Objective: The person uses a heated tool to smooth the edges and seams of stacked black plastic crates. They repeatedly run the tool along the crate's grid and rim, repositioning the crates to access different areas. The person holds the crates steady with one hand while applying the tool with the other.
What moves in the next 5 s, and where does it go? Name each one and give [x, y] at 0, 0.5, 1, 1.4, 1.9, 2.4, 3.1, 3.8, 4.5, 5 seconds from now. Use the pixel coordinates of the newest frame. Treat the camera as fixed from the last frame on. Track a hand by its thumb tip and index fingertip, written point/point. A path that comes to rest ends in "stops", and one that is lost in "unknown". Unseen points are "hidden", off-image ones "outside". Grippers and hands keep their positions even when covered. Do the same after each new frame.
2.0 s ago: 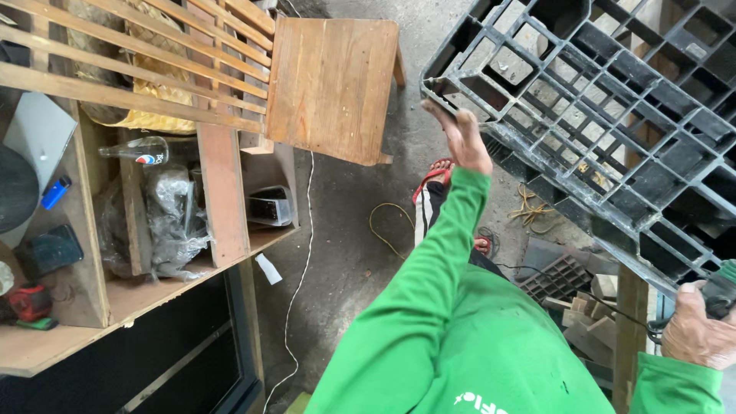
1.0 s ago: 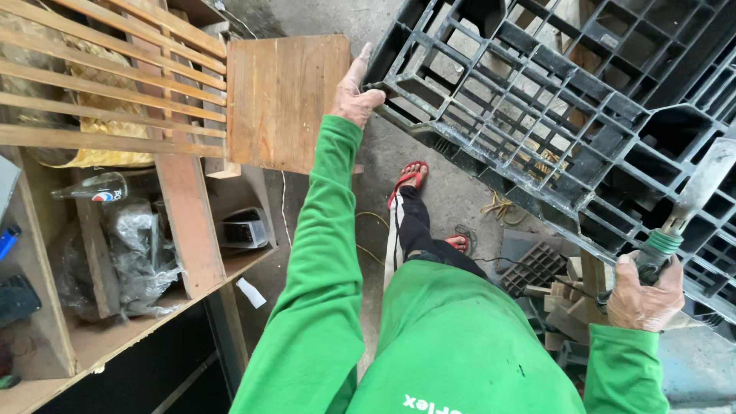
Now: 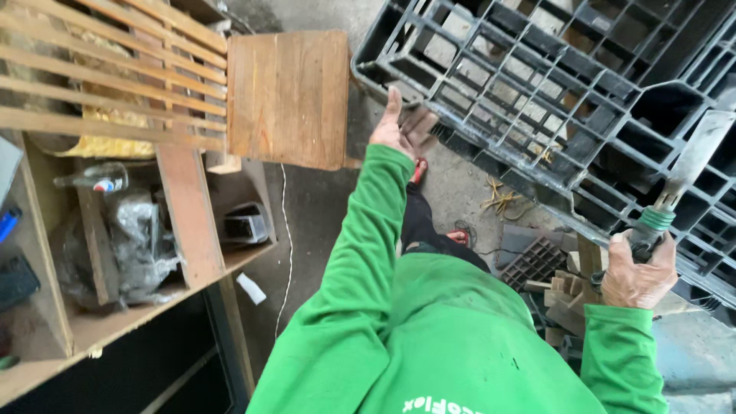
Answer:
soldering iron with green handle: [667, 200] [663, 203] [665, 204] [662, 207] [662, 206] [661, 207] [658, 208] [500, 152] [492, 152] [492, 151]
left hand: [397, 101]/[408, 105] [426, 114]/[399, 119] [426, 120]/[405, 122] [417, 119]/[408, 121] [422, 118]/[409, 123] [422, 119]/[407, 120] [415, 117]/[408, 116] [416, 120]/[410, 121] [406, 118]/[406, 117] [412, 120]/[408, 117]
right hand: [619, 239]/[635, 236] [618, 242]/[637, 235] [618, 239]/[636, 235] [616, 241]/[637, 235] [615, 241]/[640, 233] [614, 242]/[636, 234] [613, 244]/[635, 236] [500, 195]/[515, 163] [494, 192]/[505, 163] [494, 194]/[504, 162]

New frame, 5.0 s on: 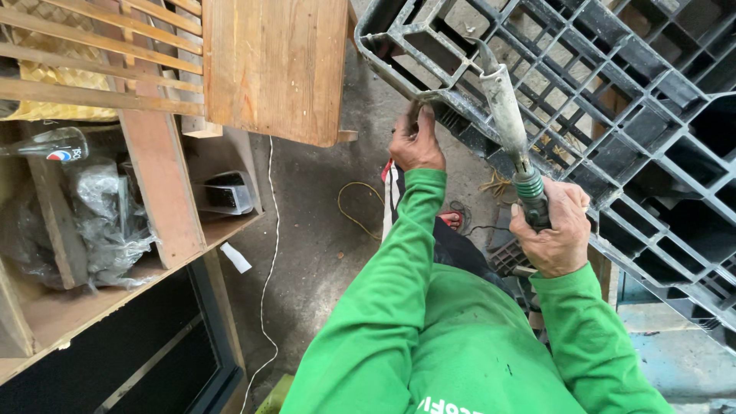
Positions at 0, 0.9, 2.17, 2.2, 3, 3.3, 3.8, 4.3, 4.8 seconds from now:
left hand: [426, 108]/[420, 102] [432, 117]/[418, 125] [425, 108]/[410, 98] [420, 105]/[408, 95] [420, 105]/[415, 103] [420, 108]/[417, 103] [418, 110]/[419, 104] [416, 102]/[417, 102] [399, 100]/[398, 99]

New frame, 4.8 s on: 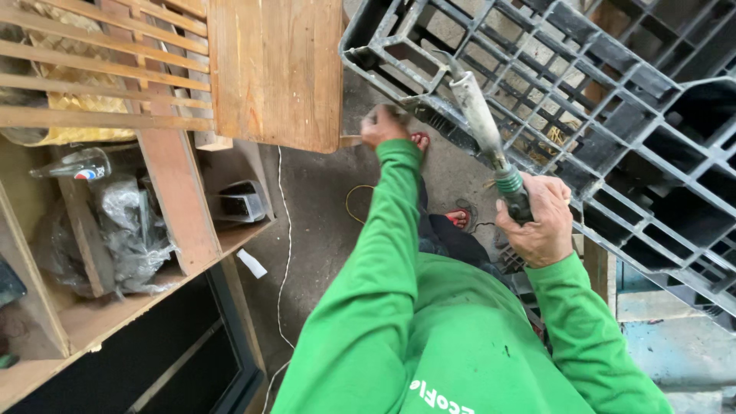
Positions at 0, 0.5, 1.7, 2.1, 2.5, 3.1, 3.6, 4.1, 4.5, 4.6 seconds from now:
soldering iron with green handle: [498, 160] [493, 160] [440, 252] [477, 287] [488, 316] [531, 339] [529, 328] [466, 334] [411, 317] [408, 311]
left hand: [390, 106]/[389, 105] [392, 102]/[391, 99] [412, 128]/[409, 124] [469, 198]/[465, 197] [542, 264]/[561, 218] [719, 277]/outside [686, 288]/[716, 311] [642, 266]/[673, 289] [668, 262]/[668, 288] [686, 256]/[685, 284]
right hand: [502, 206]/[516, 175] [500, 210]/[517, 178] [411, 284]/[439, 273] [434, 302]/[450, 298] [442, 321]/[450, 314] [492, 357]/[518, 352] [493, 348]/[515, 343] [435, 327]/[450, 338] [385, 309]/[390, 309] [385, 305]/[390, 305]

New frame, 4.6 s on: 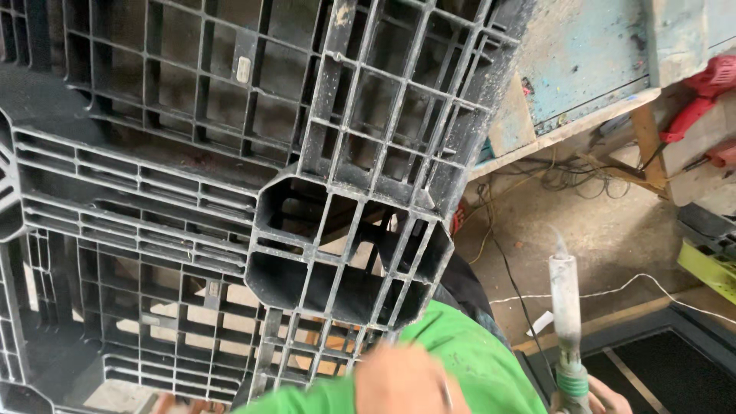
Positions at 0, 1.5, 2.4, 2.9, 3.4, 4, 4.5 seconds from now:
soldering iron with green handle: [568, 343] [554, 340] [558, 332] [561, 322] [541, 325] [512, 295] [497, 299]
left hand: [430, 305]/[466, 283] [452, 239]/[448, 223] [413, 256]/[455, 218] [415, 254]/[454, 222] [418, 254]/[449, 208] [468, 197]/[487, 111] [474, 206]/[457, 99]
right hand: [561, 397]/[563, 364] [557, 409]/[570, 371] [557, 395]/[573, 361] [558, 383]/[575, 350] [553, 394]/[560, 351] [556, 335]/[527, 308] [550, 326]/[512, 309]

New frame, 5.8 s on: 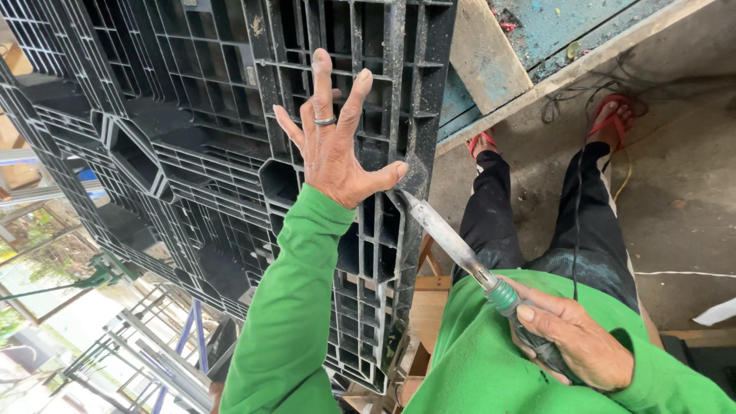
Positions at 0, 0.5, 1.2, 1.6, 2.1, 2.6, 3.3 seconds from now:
soldering iron with green handle: [480, 273] [477, 275] [485, 275] [482, 277] [479, 275] [489, 277] [508, 262]
right hand: [527, 309]/[488, 277] [521, 316]/[489, 283] [534, 309]/[494, 275] [525, 311]/[492, 277] [525, 313]/[491, 277] [531, 317]/[496, 279] [549, 302]/[521, 264]

